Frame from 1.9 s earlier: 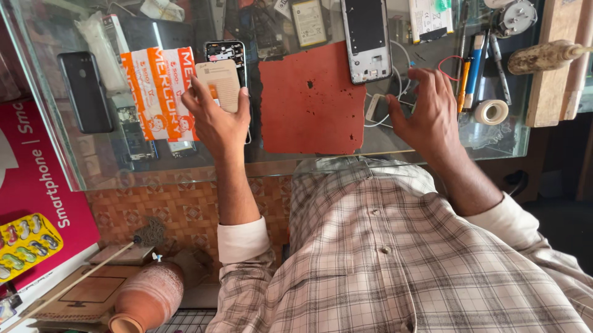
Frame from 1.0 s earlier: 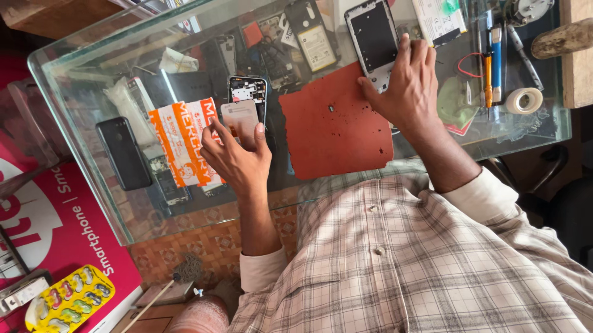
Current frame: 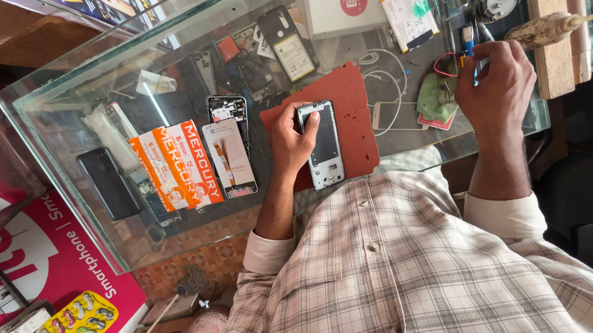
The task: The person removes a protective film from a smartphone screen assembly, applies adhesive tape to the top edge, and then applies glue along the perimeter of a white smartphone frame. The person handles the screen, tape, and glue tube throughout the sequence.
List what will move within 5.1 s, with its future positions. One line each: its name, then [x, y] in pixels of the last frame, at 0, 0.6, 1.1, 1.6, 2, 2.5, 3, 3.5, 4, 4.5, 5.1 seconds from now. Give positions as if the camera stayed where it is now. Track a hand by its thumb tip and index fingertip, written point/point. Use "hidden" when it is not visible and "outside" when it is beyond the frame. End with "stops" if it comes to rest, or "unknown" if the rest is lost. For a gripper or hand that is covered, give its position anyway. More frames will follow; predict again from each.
silver phone frame with black centre: [321, 145] [322, 141] [334, 133] [337, 135] [336, 132] [336, 132] [336, 132] [348, 136] [338, 130] [328, 145] [330, 146]
yellow and white glue tube: hidden hidden hidden hidden [376, 143] [374, 146] [439, 132] [415, 85] [398, 87] stops
blue-handled brush: [470, 48] [470, 48] [470, 48] [470, 48] [470, 48] [470, 48] [470, 48] [470, 48] [470, 48] [474, 46] [491, 38]
left hand: [316, 113]/[312, 109] [315, 109]/[311, 106] [317, 114]/[307, 102] [318, 113]/[305, 101] [351, 150]/[345, 120] [335, 156]/[332, 148] [367, 111]/[361, 135] [367, 104]/[333, 77] [334, 109]/[305, 98] [326, 114]/[322, 107] [327, 114]/[323, 110]
right hand: [473, 70]/[477, 68] [450, 64]/[453, 63] outside/[514, 1] [493, 1]/outside [366, 123]/[354, 126] [390, 152]/[372, 136] [468, 147]/[436, 133] [416, 125]/[399, 91] [498, 80]/[495, 73] [476, 79]/[484, 76] [471, 77]/[481, 65]

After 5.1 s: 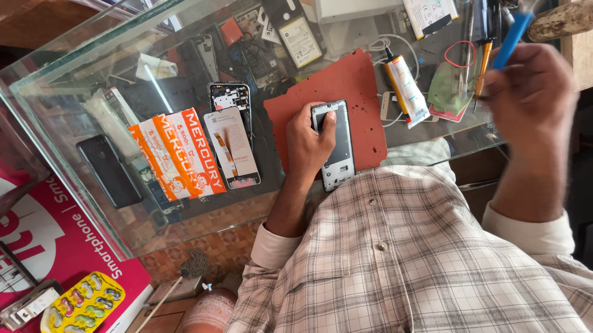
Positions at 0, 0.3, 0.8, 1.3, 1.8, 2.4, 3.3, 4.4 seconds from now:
silver phone frame with black centre: [334, 145] [334, 145] [335, 144] [336, 145] [336, 145] [336, 145] [336, 144] [322, 149]
blue-handled brush: [512, 39] [373, 106] [358, 114] [359, 111] [355, 103] [352, 106] [363, 109] [427, 88]
left hand: [332, 112]/[328, 107] [333, 110]/[330, 107] [334, 108]/[330, 104] [335, 109]/[330, 105] [334, 111]/[330, 105] [335, 110]/[329, 103] [335, 110]/[331, 107] [315, 104]/[314, 108]
right hand: [486, 76]/[498, 64] [349, 113]/[351, 100] [344, 114]/[339, 106] [342, 112]/[342, 104] [339, 109]/[341, 100] [341, 108]/[339, 101] [350, 111]/[346, 103] [443, 106]/[455, 94]

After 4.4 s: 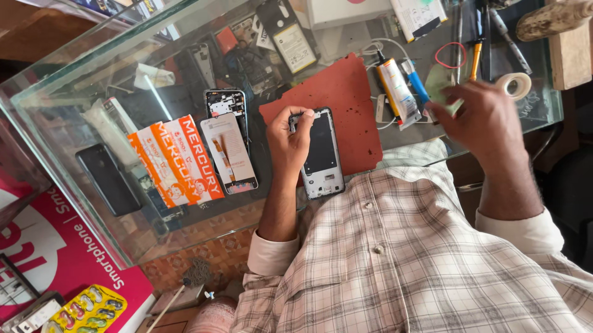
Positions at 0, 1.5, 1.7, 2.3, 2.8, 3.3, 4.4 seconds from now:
silver phone frame with black centre: [319, 153] [327, 147] stops
yellow and white glue tube: [398, 91] [359, 124] [356, 124] [355, 125] [356, 125] [361, 121] [373, 111]
left hand: [311, 109]/[310, 112] [323, 120]/[317, 107] stops
right hand: [437, 107]/[448, 94] [355, 137]/[345, 106] [354, 136]/[344, 107] [356, 137]/[343, 107] [357, 136]/[344, 106] [359, 133]/[352, 104] [371, 121]/[368, 91]

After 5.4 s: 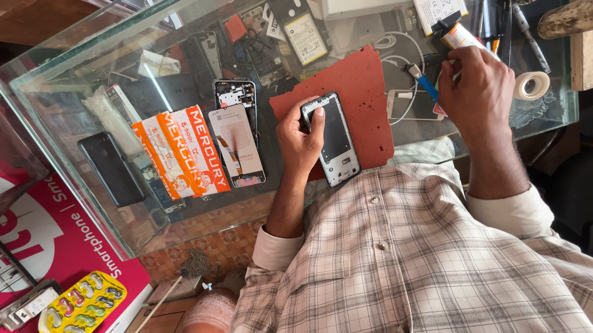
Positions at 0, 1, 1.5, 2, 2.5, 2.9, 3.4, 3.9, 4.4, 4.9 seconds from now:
silver phone frame with black centre: [331, 139] [331, 138] [333, 139] [348, 140] [349, 148] [352, 156] [352, 160] [354, 172] [359, 176] [359, 178]
yellow and white glue tube: [468, 44] [486, 50] stops
left hand: [320, 108]/[318, 100] [320, 109]/[315, 100] [321, 109]/[325, 106] [358, 122]/[354, 106] [350, 129]/[349, 125] [350, 135]/[349, 131] [352, 137]/[353, 136] [343, 145]/[345, 142] [346, 144]/[353, 126] [350, 144]/[355, 128]
right hand: [450, 64]/[452, 65] [435, 65]/[446, 65] [442, 51]/[454, 52] [387, 131]/[387, 129] [374, 132]/[379, 122] [364, 140]/[372, 128] [370, 140]/[376, 133] [372, 131]/[381, 126] [375, 131]/[380, 131] [376, 133]/[380, 133]

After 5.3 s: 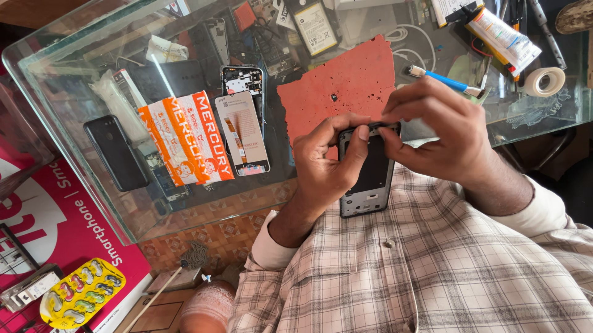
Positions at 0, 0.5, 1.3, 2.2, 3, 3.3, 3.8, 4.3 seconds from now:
silver phone frame with black centre: [368, 168] [369, 170] [372, 171] [371, 167] [337, 125] [332, 123] [331, 119] [321, 124]
yellow and white glue tube: [503, 40] [503, 40] [503, 40] [503, 40] [503, 40] [498, 38] [401, 66] [424, 58]
left hand: [363, 128]/[364, 119] [364, 133]/[363, 124] [367, 132]/[368, 126] [289, 138]/[367, 112] [324, 98]/[318, 86] [323, 94]/[312, 80] [323, 90]/[320, 91] [313, 102]/[298, 108]
right hand: [384, 128]/[394, 116] [384, 134]/[389, 119] [383, 138]/[392, 123] [468, 88]/[405, 112] [484, 77]/[488, 62] [497, 59]/[518, 27] [416, 78]/[407, 52] [433, 62]/[431, 39]

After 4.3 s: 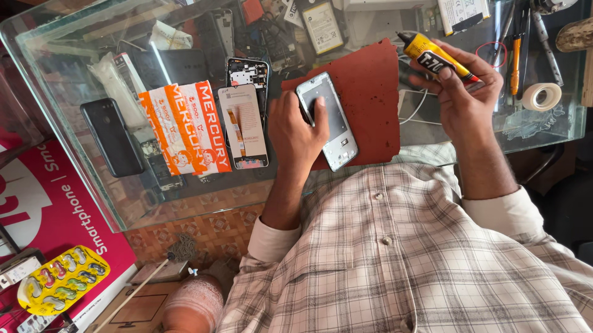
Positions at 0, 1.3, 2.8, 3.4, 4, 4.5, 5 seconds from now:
silver phone frame with black centre: [328, 121] [340, 111] [340, 115] stops
yellow and white glue tube: [439, 62] [381, 80] [395, 79] [384, 85] stops
left hand: [322, 98]/[306, 103] [333, 87]/[333, 79] [336, 91]/[337, 75] [335, 90]/[337, 79] stops
right hand: [443, 68]/[442, 46] [391, 95]/[382, 72] [391, 92]/[392, 70] [389, 103]/[381, 81] [389, 103]/[378, 80] [387, 103]/[379, 80] [396, 107]/[382, 79]

